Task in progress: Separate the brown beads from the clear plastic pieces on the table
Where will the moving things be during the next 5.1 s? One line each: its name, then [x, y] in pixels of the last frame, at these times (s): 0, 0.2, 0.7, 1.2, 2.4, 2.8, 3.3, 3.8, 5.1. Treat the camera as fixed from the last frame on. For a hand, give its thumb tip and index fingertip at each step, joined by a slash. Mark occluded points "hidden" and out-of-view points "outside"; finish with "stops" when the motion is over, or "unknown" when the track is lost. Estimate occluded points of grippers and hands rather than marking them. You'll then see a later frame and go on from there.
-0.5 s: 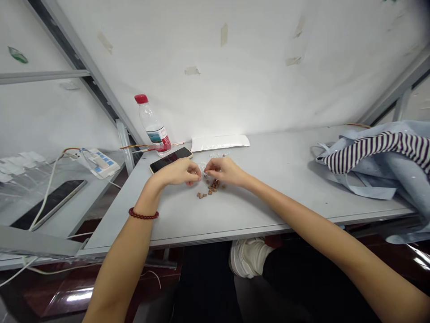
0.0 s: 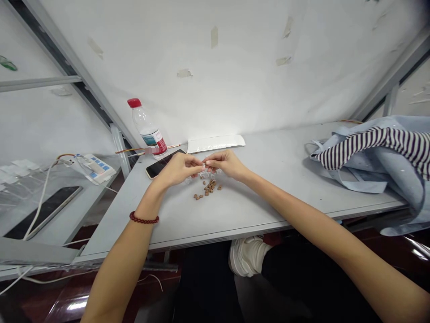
small brown bead: hidden hidden hidden hidden hidden [201, 175] [203, 167] [211, 155] [209, 155]
left hand: [206, 169]/[204, 170] [207, 169]/[205, 171] [208, 168]/[208, 169] [212, 169]/[211, 171] [191, 185]/[191, 185] [195, 185]/[198, 185] [201, 176]/[201, 174] [209, 160]/[204, 158] [210, 158]/[205, 157]
right hand: [205, 163]/[204, 166] [206, 162]/[205, 165] [207, 162]/[205, 164] [205, 168]/[202, 170] [205, 180]/[204, 186] [209, 179]/[201, 182] [213, 170]/[203, 172] [212, 154]/[209, 155] [210, 155]/[212, 154]

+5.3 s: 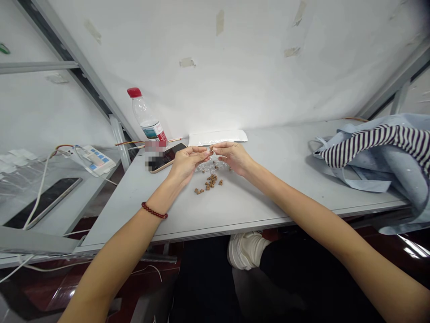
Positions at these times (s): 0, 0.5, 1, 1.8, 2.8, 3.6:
small brown bead: [211, 149] [213, 158] hidden hidden hidden hidden
small clear plastic piece: hidden hidden hidden hidden [212, 153] [258, 198]
left hand: [214, 152]/[207, 151] [216, 160]/[211, 158] [211, 158]/[210, 157] [207, 168]/[211, 166] [207, 153]/[210, 150] [216, 163]/[218, 160]
right hand: [213, 151]/[213, 149] [215, 163]/[220, 160] [215, 163]/[216, 162] [222, 183]/[225, 183] [213, 156]/[215, 153] [214, 155]/[215, 156]

